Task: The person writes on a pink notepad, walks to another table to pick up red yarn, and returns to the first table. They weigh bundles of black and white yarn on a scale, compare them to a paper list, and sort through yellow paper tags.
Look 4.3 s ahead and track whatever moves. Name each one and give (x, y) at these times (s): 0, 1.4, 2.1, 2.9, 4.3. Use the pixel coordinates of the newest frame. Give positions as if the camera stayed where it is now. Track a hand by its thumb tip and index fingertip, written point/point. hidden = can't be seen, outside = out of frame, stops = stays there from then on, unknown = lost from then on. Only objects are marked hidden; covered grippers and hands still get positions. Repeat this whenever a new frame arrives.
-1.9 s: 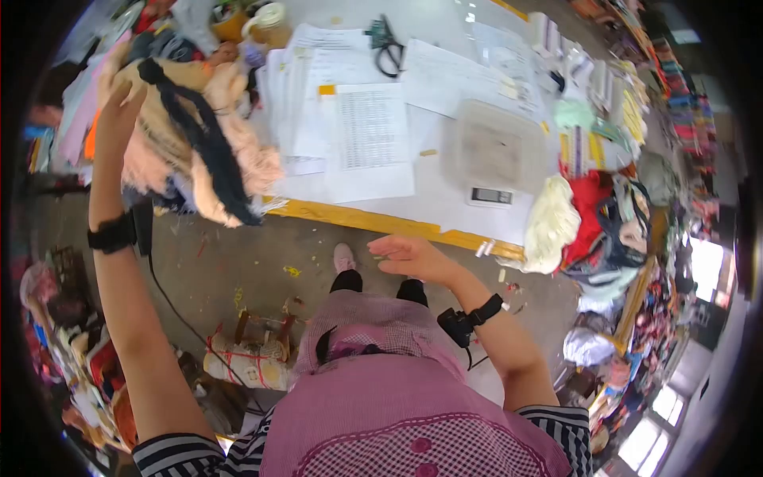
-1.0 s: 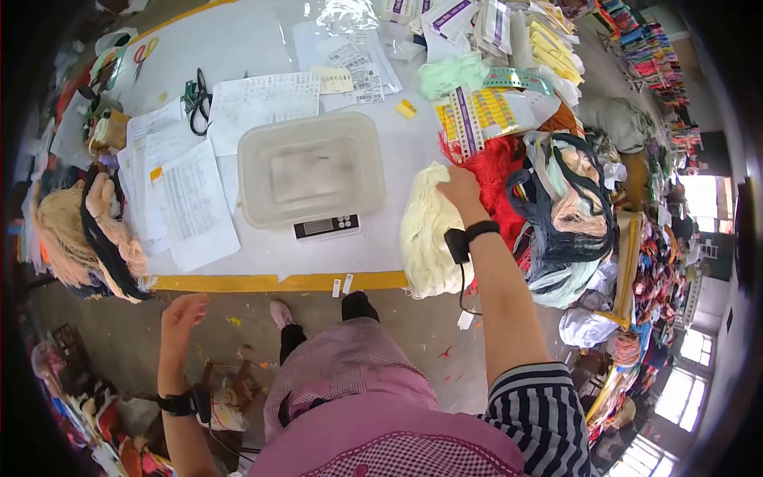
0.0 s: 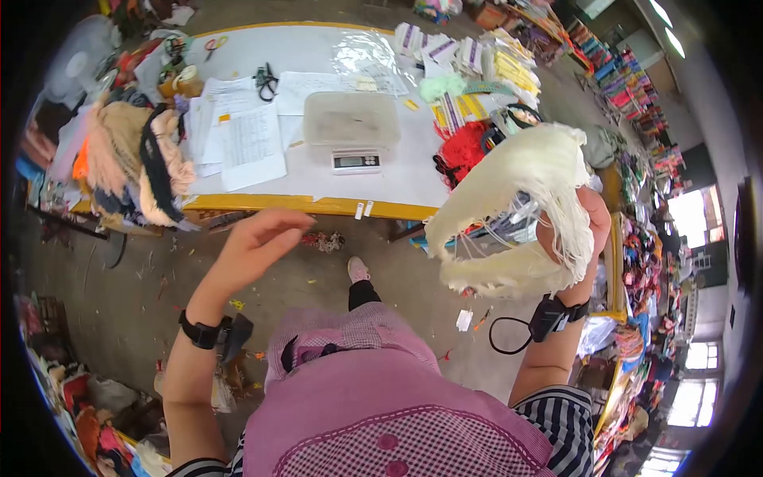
large cream yarn bundle: (531, 179) (129, 262) (144, 262) (153, 287) (149, 280)
left hand: (297, 235)/(309, 224) (70, 264)/(97, 200) (172, 294)/(124, 196) (78, 327)/(107, 209) (76, 280)/(117, 228)
right hand: (581, 183)/(558, 175) (351, 278)/(359, 266) (180, 295)/(155, 248) (220, 284)/(204, 265) (164, 244)/(159, 237)

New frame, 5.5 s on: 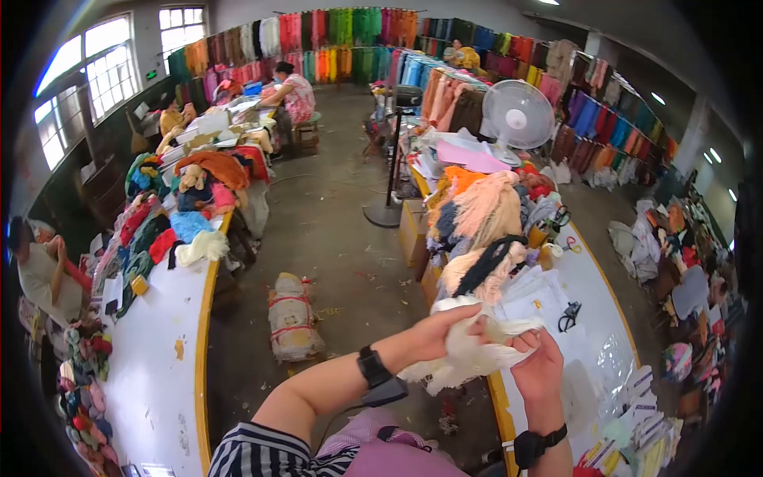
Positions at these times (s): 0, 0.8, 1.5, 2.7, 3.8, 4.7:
large cream yarn bundle: (475, 346) (477, 325) (526, 361) (450, 346) (512, 374) (528, 375)
smaller cream yarn hank: hidden hidden hidden (602, 389) (583, 384) (576, 389)
left hand: (478, 308)/(476, 322) (325, 262)/(315, 273) (336, 289)/(331, 295) (442, 321)/(443, 327) (529, 379)/(532, 381) (542, 380)/(540, 389)
right hand: (540, 334)/(538, 330) (667, 316)/(668, 327) (716, 345)/(721, 349) (648, 371)/(649, 373) (519, 403)/(514, 399) (555, 406)/(548, 408)

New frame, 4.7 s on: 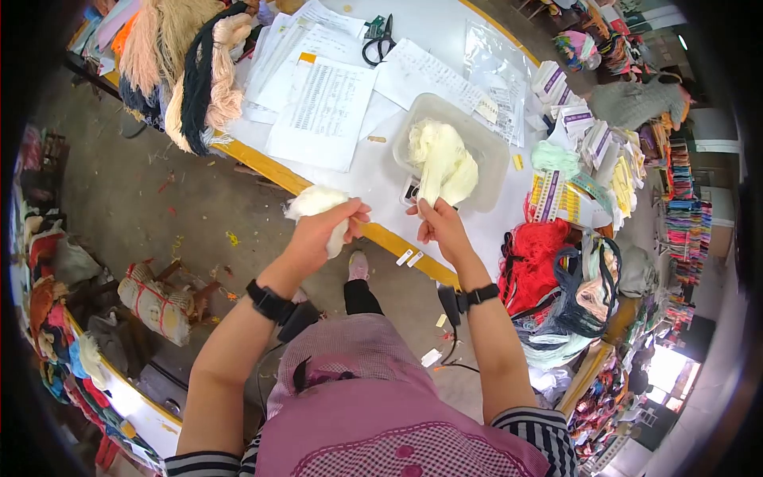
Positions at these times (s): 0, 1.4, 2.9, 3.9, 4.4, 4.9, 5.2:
large cream yarn bundle: (320, 209) (349, 184) (171, 292) (220, 270) (243, 315) (243, 332) (290, 266)
smaller cream yarn hank: (442, 162) (436, 164) (581, 142) (445, 174) (444, 178) (444, 178) (450, 162)
left hand: (350, 202)/(365, 210) (394, 199)/(394, 192) (125, 288)/(131, 284) (225, 263)/(234, 247) (253, 305)/(266, 292) (219, 321)/(274, 290) (294, 258)/(325, 241)
right hand: (424, 200)/(417, 203) (436, 190)/(431, 192) (717, 114)/(708, 115) (419, 224)/(445, 205) (273, 289)/(265, 286) (396, 242)/(417, 229) (428, 211)/(448, 199)

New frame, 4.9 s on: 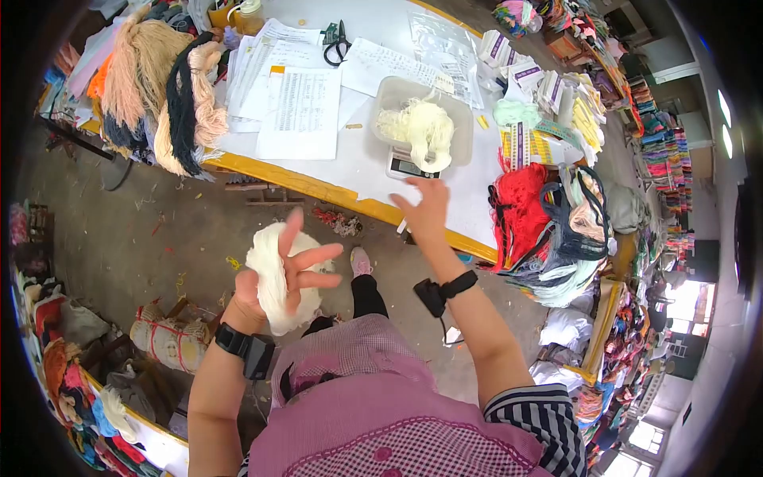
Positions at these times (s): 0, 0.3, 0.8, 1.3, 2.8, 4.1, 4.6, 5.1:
large cream yarn bundle: (277, 277) (308, 220) (356, 175) (374, 167) (214, 280) (243, 250) (212, 265) (241, 278)
smaller cream yarn hank: (422, 130) (422, 124) (420, 119) (427, 118) (426, 128) (425, 127) (486, 90) (285, 294)
left hand: (253, 269)/(301, 230) (311, 211)/(335, 193) (396, 156)/(405, 167) (415, 160)/(414, 161) (163, 264)/(172, 258) (213, 242)/(223, 244) (175, 278)/(191, 205) (294, 322)/(276, 232)
right hand: (393, 197)/(409, 181) (414, 173)/(428, 158) (421, 164)/(411, 166) (421, 166)/(417, 168) (419, 177)/(430, 155) (424, 172)/(429, 161) (657, 104)/(622, 127) (285, 305)/(290, 289)

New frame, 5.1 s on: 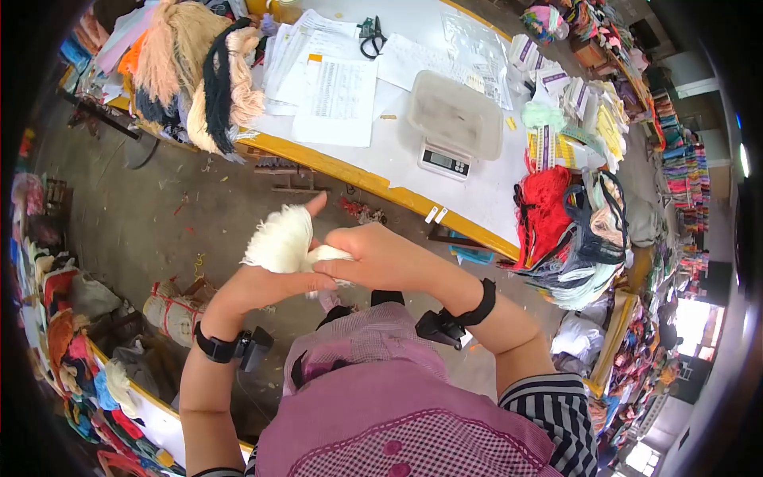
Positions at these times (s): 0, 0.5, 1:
large cream yarn bundle: (280, 241) (327, 220) (320, 217)
smaller cream yarn hank: (330, 253) (362, 214) (359, 217)
small white paper tag: (432, 215) (432, 214) (396, 232)
left hand: (330, 288)/(319, 200) (342, 248)/(337, 201) (359, 254)/(351, 186)
right hand: (324, 270)/(328, 256) (435, 215)/(444, 207) (405, 223)/(408, 217)

